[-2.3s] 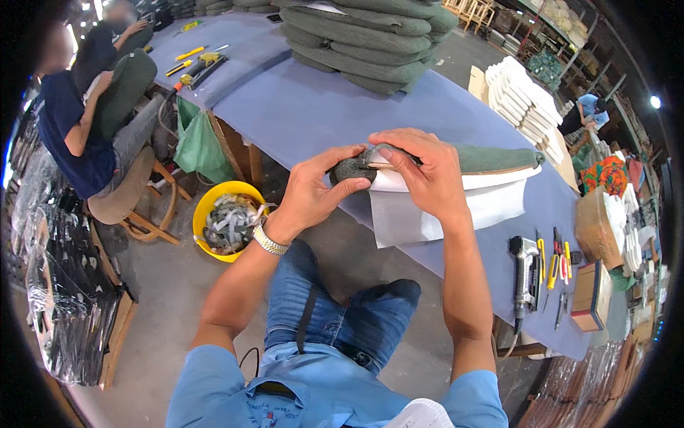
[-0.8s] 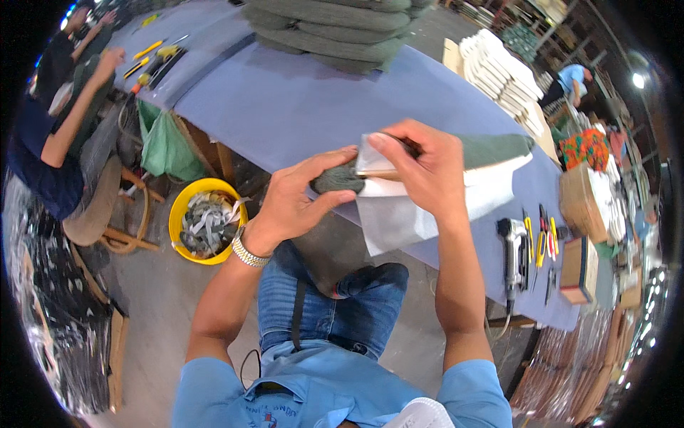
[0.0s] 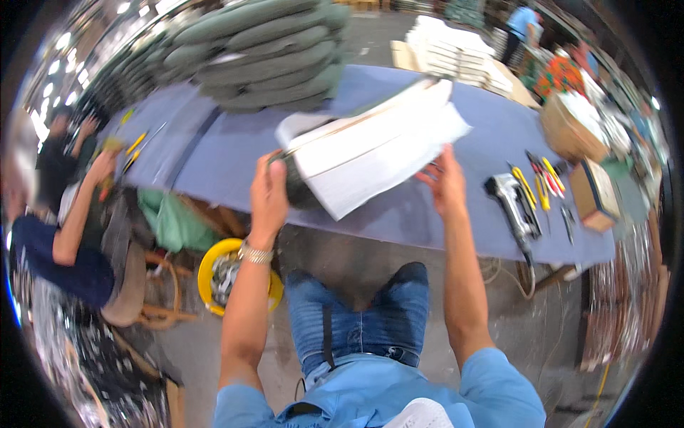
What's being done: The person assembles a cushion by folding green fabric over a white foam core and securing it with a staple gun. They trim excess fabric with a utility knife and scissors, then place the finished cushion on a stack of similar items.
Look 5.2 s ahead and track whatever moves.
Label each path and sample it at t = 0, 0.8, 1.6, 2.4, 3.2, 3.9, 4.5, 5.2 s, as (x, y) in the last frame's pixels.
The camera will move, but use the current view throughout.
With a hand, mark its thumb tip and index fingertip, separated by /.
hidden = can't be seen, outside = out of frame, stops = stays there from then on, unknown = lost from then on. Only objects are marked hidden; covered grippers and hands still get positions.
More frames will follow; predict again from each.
green fabric-covered cushion: (369, 144) (414, 198) (413, 73) (362, 218) (391, 162) (371, 165) (377, 183) (373, 175)
left hand: (279, 162)/(283, 153) (314, 250)/(312, 228) (373, 200)/(335, 163) (315, 284)/(294, 251) (363, 221)/(326, 184) (348, 222)/(307, 187) (360, 238)/(325, 211) (342, 237)/(332, 205)
right hand: (447, 144)/(431, 146) (491, 177)/(499, 147) (434, 32)/outside (386, 173)/(380, 165) (393, 184)/(401, 160) (361, 226)/(362, 217) (356, 227)/(363, 214) (342, 219)/(353, 218)

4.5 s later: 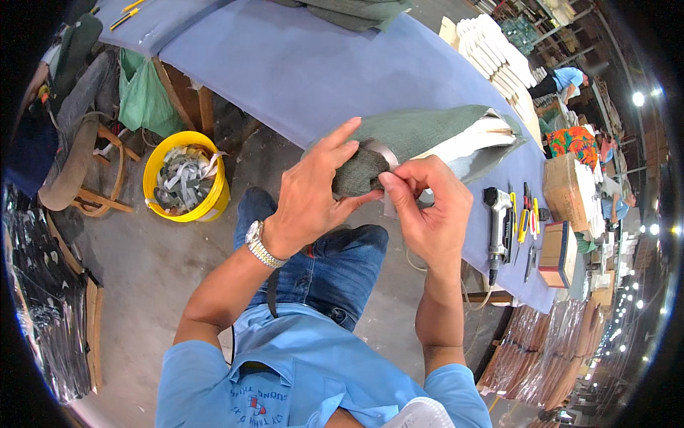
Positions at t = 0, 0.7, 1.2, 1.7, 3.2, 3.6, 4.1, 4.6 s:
green fabric-covered cushion: (427, 144) (429, 134) (442, 139) (421, 135) (442, 151) (408, 119) (384, 123) (417, 133)
red and white scissors: (532, 219) (532, 219) (532, 219) (532, 219) (532, 219) (532, 219) (532, 219) (553, 242)
left hand: (372, 191)/(355, 144) (355, 182)/(368, 142) (338, 177)/(351, 142) (313, 164)/(318, 124) (354, 183)/(366, 144) (260, 125)/(277, 99) (237, 124)/(251, 103) (313, 149)/(345, 140)
right hand: (383, 179)/(399, 169) (372, 164)/(386, 168) (368, 168)/(376, 171) (443, 208)/(447, 202) (517, 213)/(523, 203) (519, 226)/(521, 219) (525, 221)/(529, 224) (548, 238)/(550, 235)

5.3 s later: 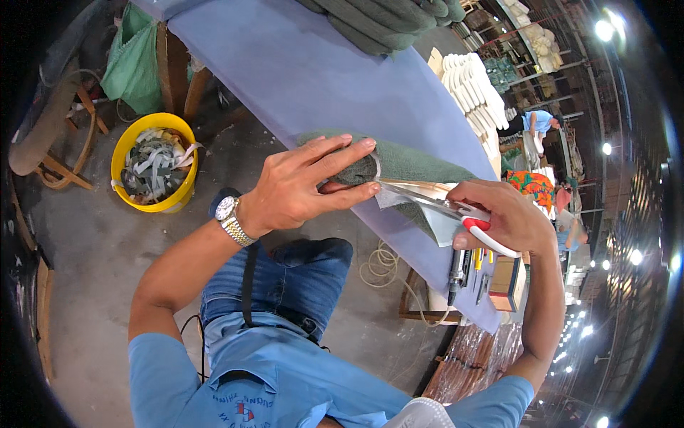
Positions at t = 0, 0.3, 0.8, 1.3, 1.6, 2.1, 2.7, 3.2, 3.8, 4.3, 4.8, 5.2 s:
green fabric-covered cushion: (417, 180) (412, 180) (411, 181) (408, 183) (406, 182) (406, 184) (405, 181) (408, 181) (415, 173) (418, 155) (424, 152) (423, 152)
red and white scissors: (454, 214) (444, 207) (444, 207) (445, 207) (428, 202) (432, 204) (436, 201) (447, 203) (453, 186) (460, 173) (457, 172) (451, 173)
left hand: (349, 189)/(378, 186) (347, 193)/(375, 191) (348, 195)/(373, 192) (348, 199)/(377, 196) (347, 200)/(377, 199) (346, 203)/(375, 198) (343, 197)/(362, 168) (358, 195)/(371, 176) (370, 154)/(362, 158) (385, 134)/(381, 137) (391, 131)/(387, 134) (392, 134)/(387, 137)
right hand: (451, 246)/(456, 203) (444, 241)/(449, 200) (443, 245)/(447, 198) (449, 250)/(459, 206) (435, 243)/(443, 201) (437, 239)/(442, 200) (439, 240)/(441, 206) (439, 233)/(441, 192) (448, 220)/(444, 178) (453, 212)/(459, 169) (446, 209)/(454, 168) (432, 209)/(442, 170)

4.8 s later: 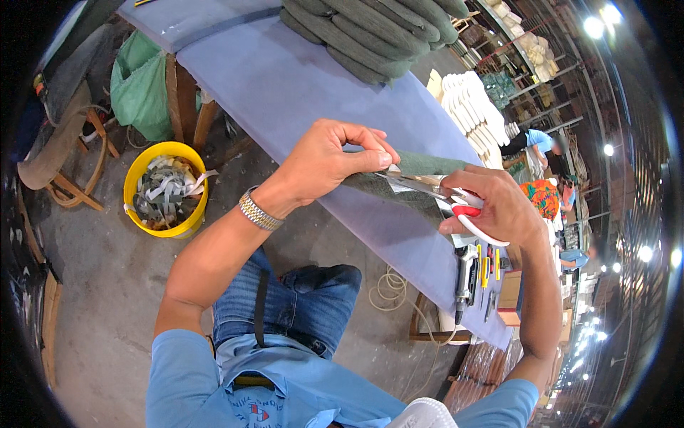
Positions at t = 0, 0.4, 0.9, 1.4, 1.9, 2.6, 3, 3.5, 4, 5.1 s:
green fabric-covered cushion: (419, 180) (419, 180) (407, 201) (379, 205) (362, 216) (482, 167) (526, 193) (536, 211) (534, 202) (530, 195)
red and white scissors: (447, 198) (439, 199) (460, 221) (426, 237) (401, 260) (489, 230) (513, 234) (523, 248) (550, 233) (535, 219)
small fabric scrap: (391, 169) (389, 171) (363, 127) (352, 163) (190, 190) hidden hidden hidden hidden hidden
left hand: (388, 163)/(384, 166) (389, 165)/(385, 168) (361, 131)/(362, 131) (342, 164)/(344, 165) (199, 193)/(192, 192) (518, 94)/(503, 59) (548, 188)/(582, 150) (567, 184)/(567, 177) (550, 164)/(554, 158) (534, 165)/(535, 157)
right hand: (443, 232)/(449, 192) (429, 232)/(438, 195) (446, 249)/(448, 220) (412, 251)/(410, 240) (389, 265)/(386, 253) (487, 229)/(474, 221) (518, 232)/(503, 227) (525, 245)/(514, 238) (553, 242)/(526, 233) (538, 229)/(506, 232)

